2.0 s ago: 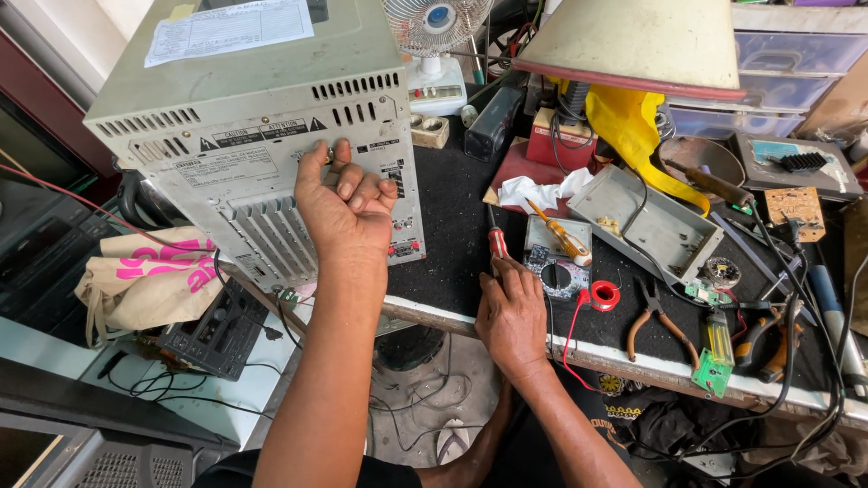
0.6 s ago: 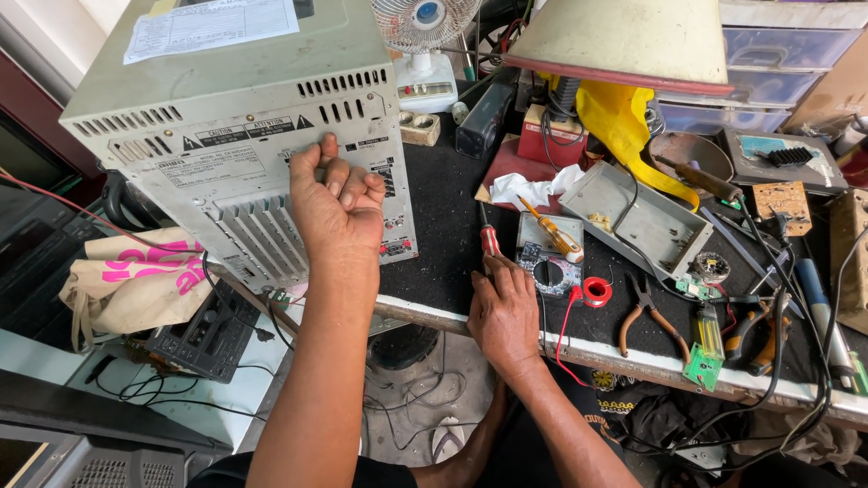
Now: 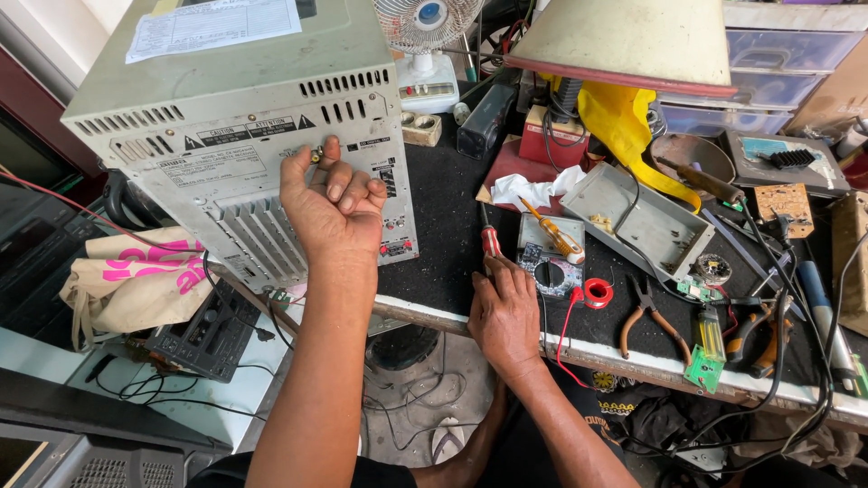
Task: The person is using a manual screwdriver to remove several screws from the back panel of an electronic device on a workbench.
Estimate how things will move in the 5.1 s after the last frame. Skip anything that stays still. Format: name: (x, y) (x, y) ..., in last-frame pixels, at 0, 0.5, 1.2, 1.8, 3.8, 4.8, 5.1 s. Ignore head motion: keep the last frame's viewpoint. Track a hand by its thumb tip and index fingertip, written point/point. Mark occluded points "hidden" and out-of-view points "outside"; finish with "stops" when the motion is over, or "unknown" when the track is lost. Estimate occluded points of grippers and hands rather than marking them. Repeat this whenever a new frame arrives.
grey-green vented stereo top cover: (239, 52) (239, 52) (239, 52) (239, 52) (239, 52) outside outside
left hand: (311, 147)/(334, 141) (317, 146)/(331, 140) (318, 145)/(334, 142) (319, 146)/(332, 135) (374, 234)/(359, 216) (19, 92)/(35, 92) (19, 96)/(23, 80)
right hand: (479, 285)/(473, 276) (480, 285)/(472, 276) (479, 284)/(472, 276) (479, 285)/(473, 277) (465, 275)/(467, 261) (368, 31)/(377, 78) (354, 23)/(375, 88)

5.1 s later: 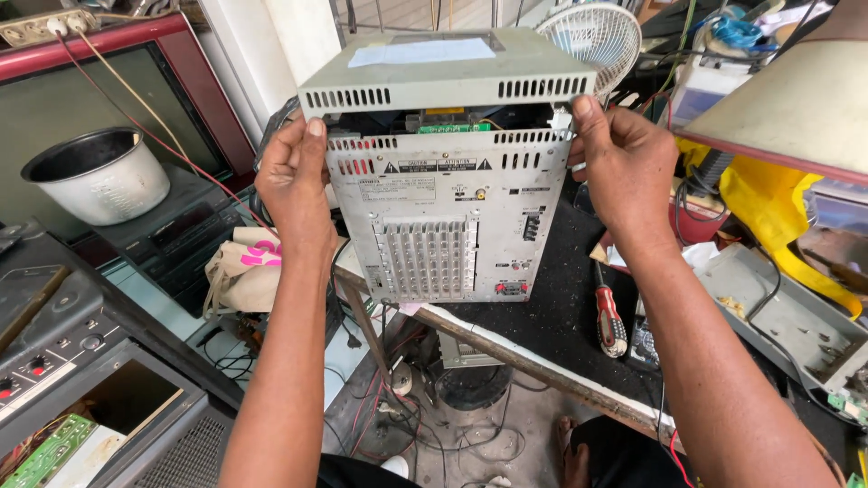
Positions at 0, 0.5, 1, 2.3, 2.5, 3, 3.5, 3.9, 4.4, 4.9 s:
red and white flag-pattern screwdriver: (605, 304) (605, 304) (605, 304) (606, 304) (604, 310) (605, 306) (386, 252) (377, 239) (372, 234) (358, 232)
grey-green vented stereo top cover: (441, 62) (436, 53) (438, 68) (443, 90) stops
left hand: (315, 124)/(313, 112) (309, 106)/(309, 103) (316, 125)/(310, 119) (340, 171)/(318, 156) (371, 172)/(336, 148) (414, 228)/(405, 207) (376, 209)/(356, 181) (369, 199)/(361, 171) (377, 197)/(368, 167) (384, 167)/(367, 127)
right hand: (582, 97)/(576, 150) (585, 98)/(569, 131) (581, 115)/(569, 145) (599, 346)/(600, 324) (604, 329)/(602, 301) (616, 407)/(641, 346) (344, 370)/(318, 352) (328, 349)/(306, 330) (328, 349)/(304, 320) (310, 338)/(265, 313)

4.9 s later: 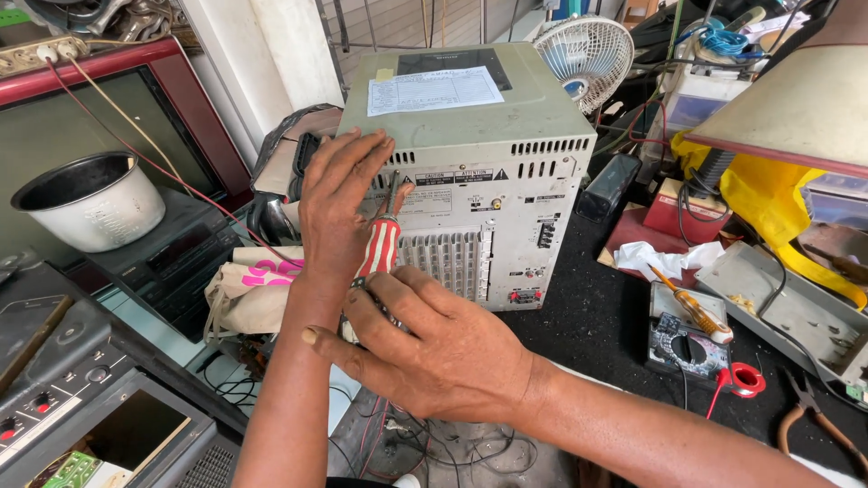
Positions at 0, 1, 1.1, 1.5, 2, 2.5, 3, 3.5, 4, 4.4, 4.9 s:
red and white flag-pattern screwdriver: (381, 247) (389, 250) (389, 248) (387, 251) (388, 250) (380, 255) (379, 252) (383, 255) (386, 265) (380, 261) (387, 263)
left hand: (409, 180)/(393, 142) (427, 255)/(386, 225) (391, 258)/(385, 218) (418, 263)/(365, 231) (413, 279)/(383, 243) (394, 259)/(383, 241) (393, 249)/(372, 227) (420, 185)/(408, 181) (417, 178)/(408, 181) (420, 223)/(405, 202) (417, 181)/(415, 176)
right hand: (354, 354)/(308, 331) (344, 359)/(294, 330) (338, 364)/(288, 336) (366, 382)/(307, 351) (359, 384)/(309, 344) (369, 387)/(315, 353) (361, 383)/(312, 340) (359, 369)/(320, 352) (374, 388)/(332, 353) (368, 386)/(323, 355) (389, 385)/(341, 353)

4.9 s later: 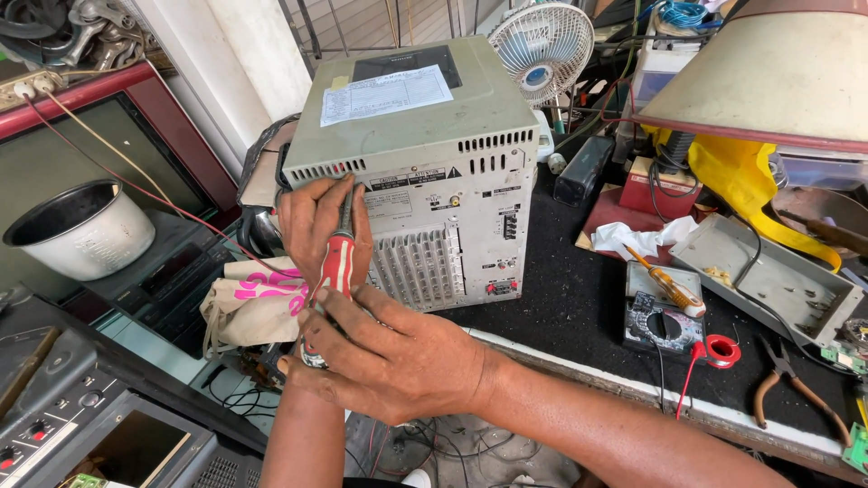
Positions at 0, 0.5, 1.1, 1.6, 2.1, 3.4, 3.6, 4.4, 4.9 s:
red and white flag-pattern screwdriver: (338, 266) (410, 274) (428, 249) (427, 241) (430, 233) (402, 233) (420, 219) (383, 222) (397, 249)
left hand: (358, 184)/(354, 179) (361, 178)/(345, 183) (354, 178)/(342, 184) (360, 177)/(341, 195) (347, 181)/(341, 204) (400, 182)/(375, 139) (406, 184)/(362, 131) (406, 183)/(363, 136) (390, 263)/(415, 212)
right hand: (329, 383)/(282, 357) (403, 394)/(370, 388) (422, 349)/(397, 340) (421, 342)/(396, 334) (446, 316)/(406, 310) (384, 326)/(358, 301) (410, 277)/(418, 242) (413, 260)/(403, 248) (375, 338)/(364, 318)

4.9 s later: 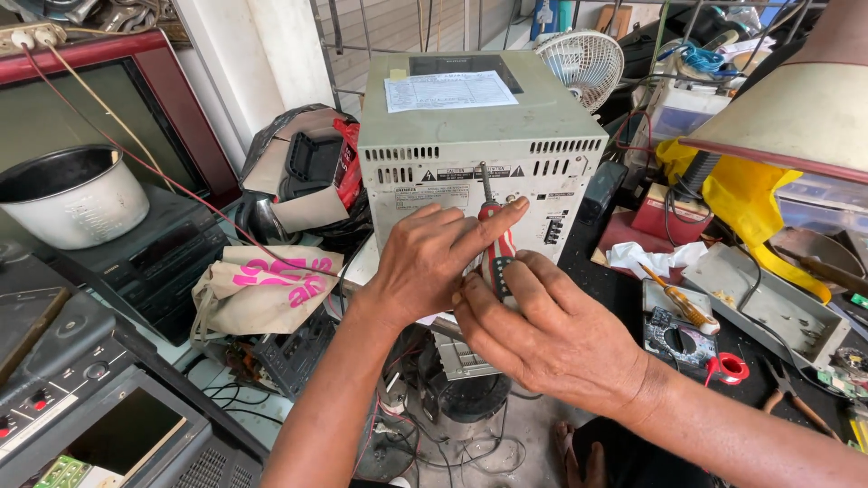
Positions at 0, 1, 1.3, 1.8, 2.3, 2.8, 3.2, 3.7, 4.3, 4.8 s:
red and white flag-pattern screwdriver: (496, 235) (531, 228) (527, 232) (523, 230) (519, 233) (527, 233) (528, 233) (538, 229) (595, 267) (649, 244)
small metal screw: (483, 164) (520, 157) (529, 157) (536, 157) (538, 160) (546, 160) (551, 161) (524, 166) hidden hidden
left hand: (469, 251)/(515, 200) (507, 253)/(515, 198) (546, 238)/(507, 215) (538, 238)/(512, 197) (525, 227)/(510, 202) (532, 229)/(515, 206) (530, 226)/(520, 203) (497, 201)/(497, 171) (500, 167)/(491, 175) (499, 172)/(482, 172)
right hand: (479, 318)/(466, 298) (519, 314)/(502, 290) (519, 316)/(514, 296) (518, 330)/(492, 303) (516, 339)/(480, 309) (514, 332)/(495, 307) (518, 327)/(496, 305) (518, 319)/(496, 293) (568, 343)/(597, 320) (649, 297)/(650, 289)

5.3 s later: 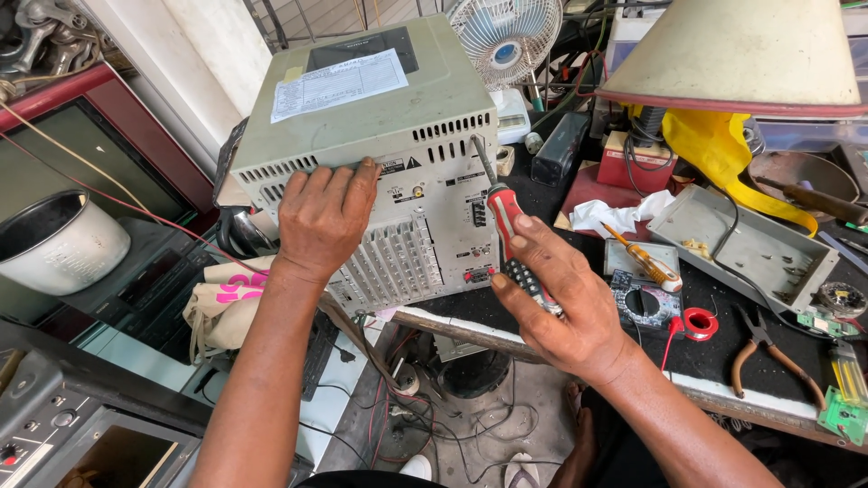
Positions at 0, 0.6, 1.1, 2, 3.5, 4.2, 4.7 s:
red and white flag-pattern screwdriver: (509, 221) (510, 220) (516, 208) (499, 199) (481, 198) (490, 199) (490, 197)
left hand: (380, 171)/(369, 166) (386, 160)/(364, 160) (362, 165)/(360, 176) (384, 162)/(366, 181) (492, 459)/(498, 447) (491, 450)/(497, 445) (497, 442)/(508, 443)
right hand: (509, 296)/(491, 283) (509, 292)/(490, 278) (488, 267)/(541, 218) (531, 263)/(486, 243) (521, 242)/(492, 220) (534, 246)/(498, 230) (532, 240)/(501, 235)

